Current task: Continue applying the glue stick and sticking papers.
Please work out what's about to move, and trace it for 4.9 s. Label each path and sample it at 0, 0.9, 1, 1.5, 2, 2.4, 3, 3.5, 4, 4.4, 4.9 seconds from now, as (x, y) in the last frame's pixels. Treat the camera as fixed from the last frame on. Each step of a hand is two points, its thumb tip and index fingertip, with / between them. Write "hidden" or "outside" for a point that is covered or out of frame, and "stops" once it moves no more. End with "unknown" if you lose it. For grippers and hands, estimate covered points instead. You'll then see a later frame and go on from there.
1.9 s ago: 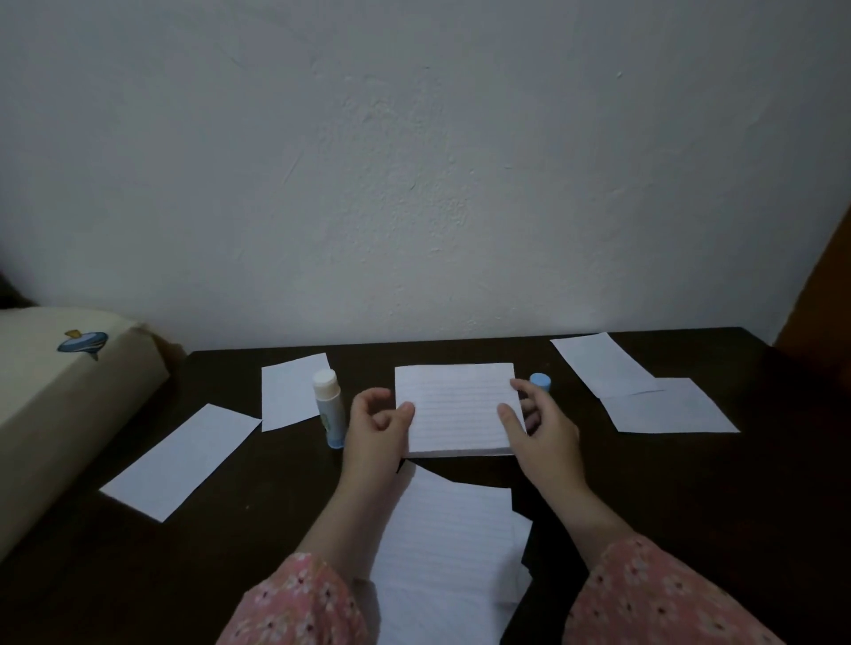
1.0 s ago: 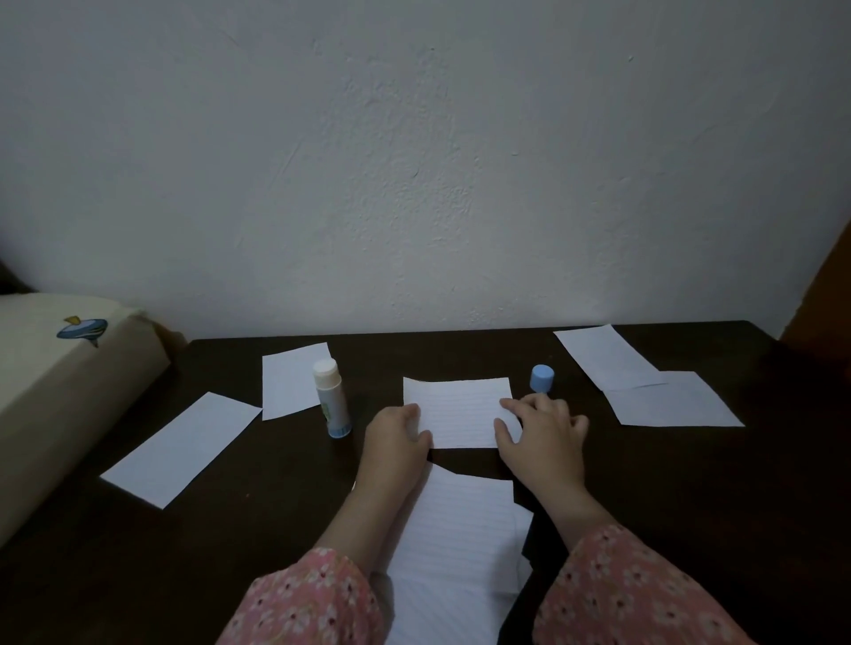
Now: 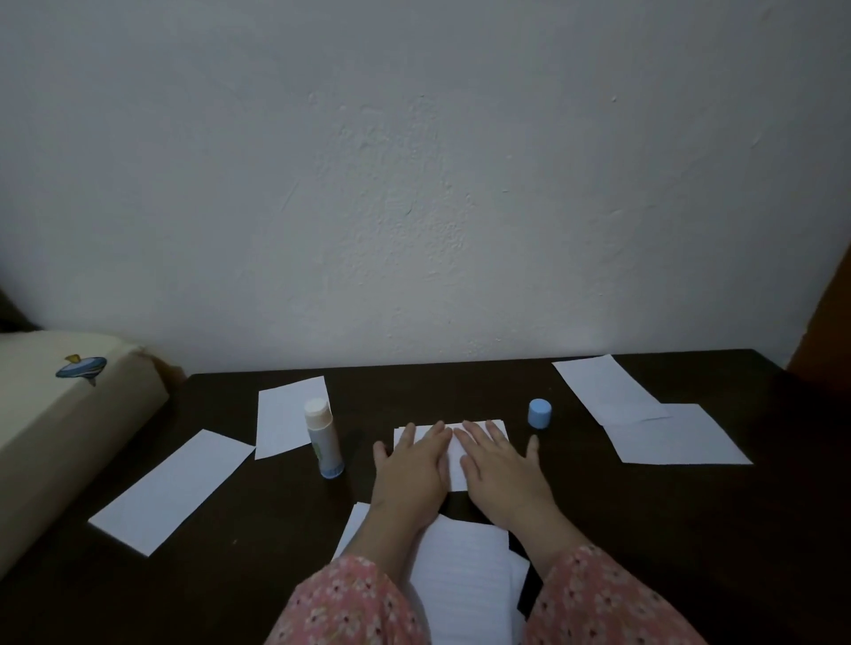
glue stick: (324, 439) (324, 439) (324, 439) (324, 439) (324, 439) (324, 439) (326, 435) (289, 460) (267, 481) (259, 463) (230, 444)
lined white paper piece: (455, 456) (453, 451) (454, 450) (456, 457) (459, 459) (459, 459) (456, 449) (412, 452) (421, 527) (425, 558) (425, 558)
white paper piece: (290, 416) (290, 416) (290, 416) (290, 416) (290, 416) (290, 416) (290, 416) (290, 416) (290, 416) (290, 416) (268, 418)
left hand: (447, 446)/(452, 416) (443, 444)/(418, 408) (447, 445)/(429, 408) (442, 470)/(444, 443) (423, 458)/(431, 434) (418, 451)/(421, 423) (343, 449)/(320, 435) (313, 478)/(292, 474) (298, 502)/(268, 488) (284, 484)/(252, 461) (256, 454)/(226, 440)
right hand: (462, 451)/(455, 419) (464, 448)/(475, 415) (458, 454)/(465, 417) (467, 475)/(461, 437) (501, 459)/(474, 439) (495, 477)/(476, 435) (481, 456)/(506, 427) (435, 466)/(443, 446) (443, 549)/(473, 471) (373, 470)/(397, 423) (297, 456)/(304, 425)

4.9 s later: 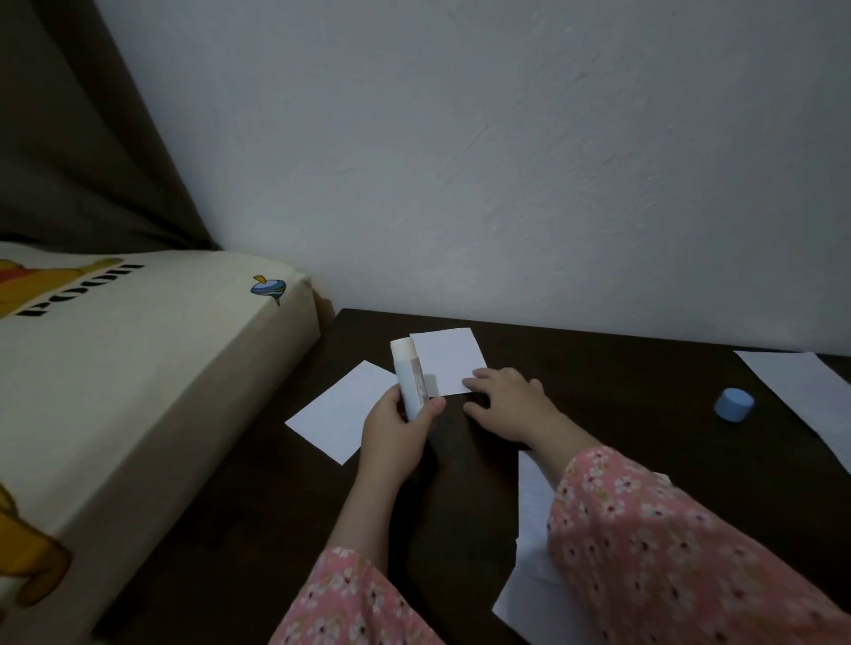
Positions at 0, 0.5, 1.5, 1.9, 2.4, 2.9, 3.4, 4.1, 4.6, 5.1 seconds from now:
glue stick: (411, 379) (465, 383) (540, 401) (594, 408) (635, 420) (639, 411) (654, 435) (601, 413) (562, 393) (503, 374)
white paper piece: (448, 360) (546, 392) (694, 447) (734, 438) stops
left hand: (440, 393)/(403, 375) (492, 403)/(459, 383) (564, 430)/(540, 401) (610, 386)/(589, 378) (647, 408)/(640, 394) (649, 401)/(642, 381) (662, 425)/(668, 399) (612, 405)/(610, 376) (575, 388)/(562, 357) (499, 358)/(480, 353)
right hand: (463, 402)/(462, 373) (548, 418)/(562, 406) (649, 457)/(648, 424) (655, 467)/(642, 424) (641, 469)/(631, 422) stops

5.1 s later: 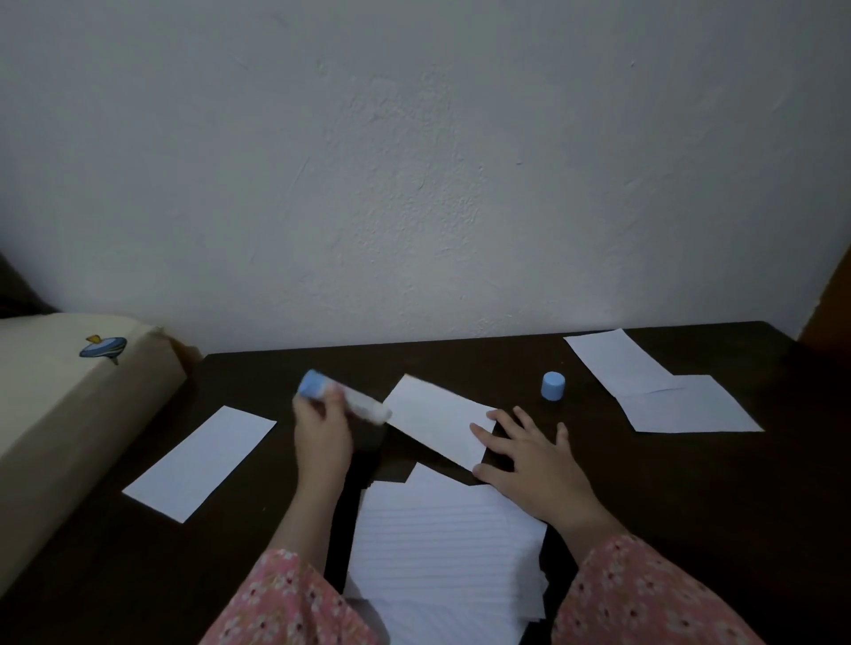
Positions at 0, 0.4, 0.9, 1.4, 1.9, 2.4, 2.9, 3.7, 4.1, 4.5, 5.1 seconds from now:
glue stick: (344, 398) (397, 362) (479, 382) (467, 376) (418, 365) (345, 374) (416, 435) (424, 392) (464, 404) (468, 404) (421, 394)
white paper piece: (439, 420) (439, 420) (439, 420) (439, 420) (439, 420) (439, 420) (434, 423) (466, 405) (486, 403) stops
left hand: (331, 384)/(321, 381) (409, 370)/(370, 335) (487, 386)/(474, 348) (473, 386)/(468, 349) (426, 375)/(413, 343) (356, 370)/(321, 364) (422, 426)/(411, 418) (439, 392)/(411, 366) (473, 411)/(459, 368) (475, 414)/(467, 369) (429, 404)/(416, 359)
right hand: (473, 459)/(470, 417) (480, 444)/(472, 419) (479, 447)/(472, 427) (480, 448)/(472, 426) (482, 448)/(473, 424) (481, 448)/(472, 425) (484, 442)/(478, 414) (494, 437)/(483, 414) stops

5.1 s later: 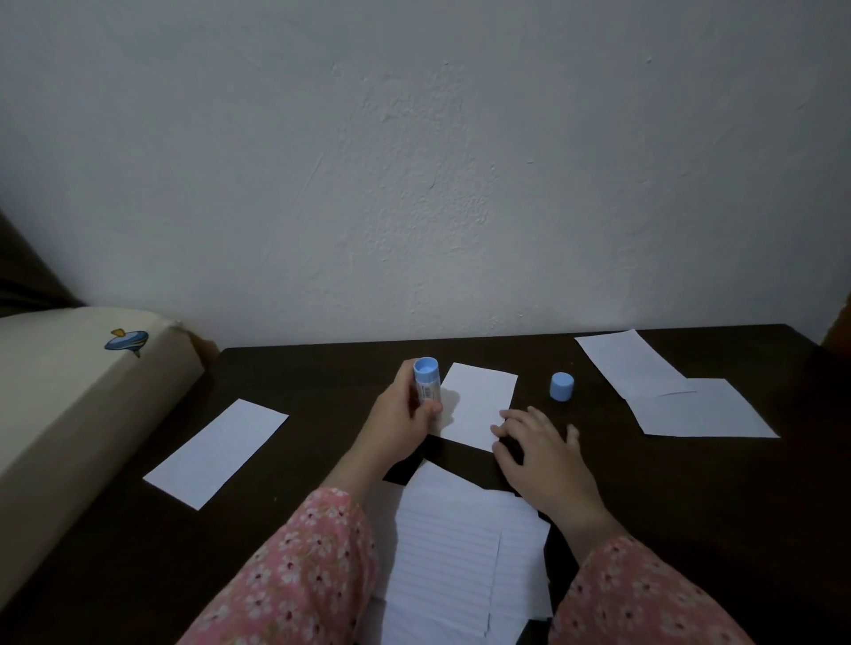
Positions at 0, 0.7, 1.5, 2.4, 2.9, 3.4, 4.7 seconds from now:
glue stick: (428, 391) (401, 380) (493, 363) (458, 357) (392, 361) (345, 395) (357, 411)
white paper piece: (473, 406) (450, 437) (480, 428) (480, 428) (480, 428) (451, 419) (490, 433)
left hand: (436, 402)/(425, 357) (408, 376)/(385, 368) (503, 370)/(492, 339) (464, 365)/(454, 333) (384, 354)/(373, 349) (373, 413)/(336, 385) (493, 514)/(475, 481)
right hand: (497, 436)/(489, 424) (490, 439)/(485, 411) (482, 445)/(488, 416) (484, 445)/(489, 415) (483, 444)/(489, 415) (483, 441)/(484, 412) (511, 460)/(503, 432)

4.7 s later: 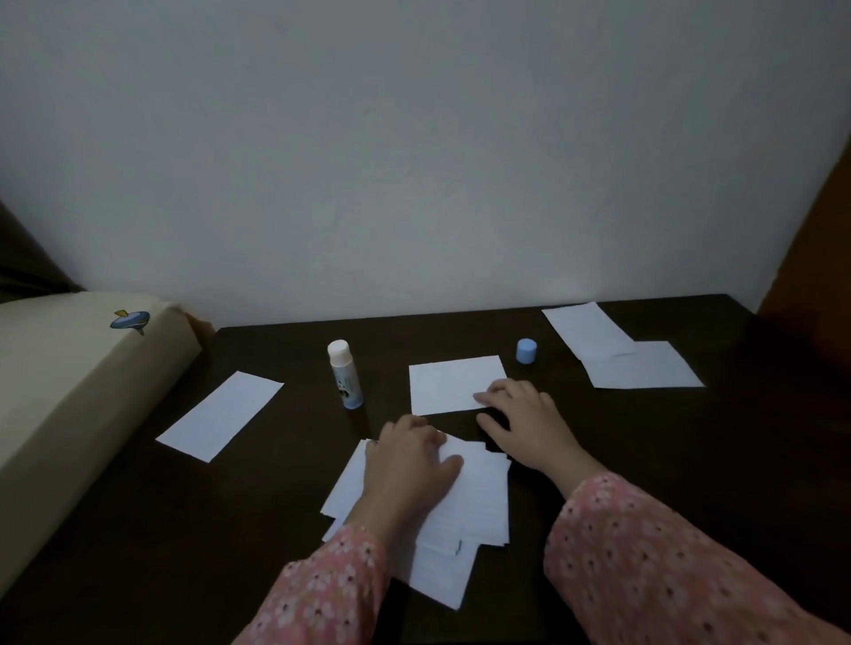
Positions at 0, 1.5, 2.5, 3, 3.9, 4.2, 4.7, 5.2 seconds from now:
white paper piece: (457, 384) (481, 368) hidden hidden hidden hidden hidden hidden
white paper piece: (642, 367) (460, 383) (459, 381) (461, 385) (456, 383) stops
left hand: (461, 451)/(447, 428) (458, 364)/(451, 376) (423, 376)/(415, 362) (427, 389)/(423, 370) (456, 383)/(447, 361) (454, 386)/(420, 360) (454, 382)/(423, 352) (432, 396)/(434, 383)
right hand: (478, 410)/(472, 388) (487, 405)/(477, 382) (494, 377)/(493, 367) (493, 384)/(494, 380) (467, 390)/(456, 361) (467, 389)/(465, 358) (466, 387)/(478, 353) (486, 396)/(480, 370)

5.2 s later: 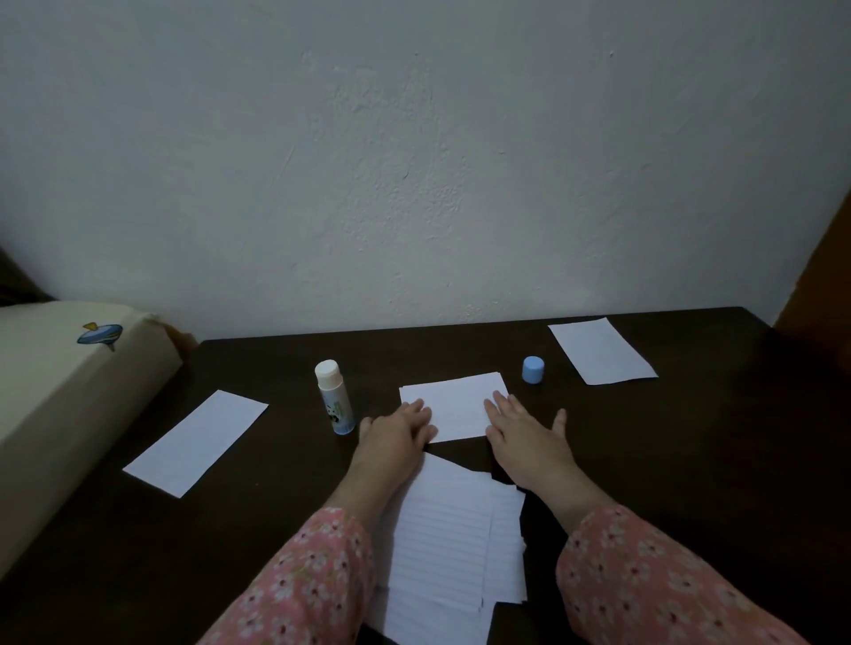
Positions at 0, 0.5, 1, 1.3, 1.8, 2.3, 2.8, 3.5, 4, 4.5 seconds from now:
glue stick: (335, 398) (335, 398) (335, 398) (335, 398) (298, 402) (221, 431) (288, 430) (308, 400) (344, 372) (374, 392)
white paper piece: (455, 406) (455, 411) (451, 412) (448, 414) (446, 368) (391, 482) (397, 485) (404, 496) stops
long white paper piece: (197, 442) (197, 442) (197, 442) (197, 442) (197, 442) (185, 444) (288, 425) (332, 416) (369, 410) (369, 410)
left hand: (432, 421)/(434, 406) (417, 414)/(420, 409) (394, 407)/(391, 410) (358, 410)/(308, 392) (313, 418)/(301, 416) (250, 452)/(217, 459) (311, 453)/(282, 453) (334, 434)/(309, 419) (351, 381)/(331, 365) (387, 397)/(364, 359)
right hand: (491, 422)/(484, 392) (500, 416)/(478, 385) (482, 403)/(480, 376) (472, 423)/(488, 375) (462, 385)/(474, 347) (415, 498)/(419, 427) (414, 503)/(424, 446) (386, 432)/(380, 416) (413, 427)/(412, 434) (415, 427)/(413, 431)

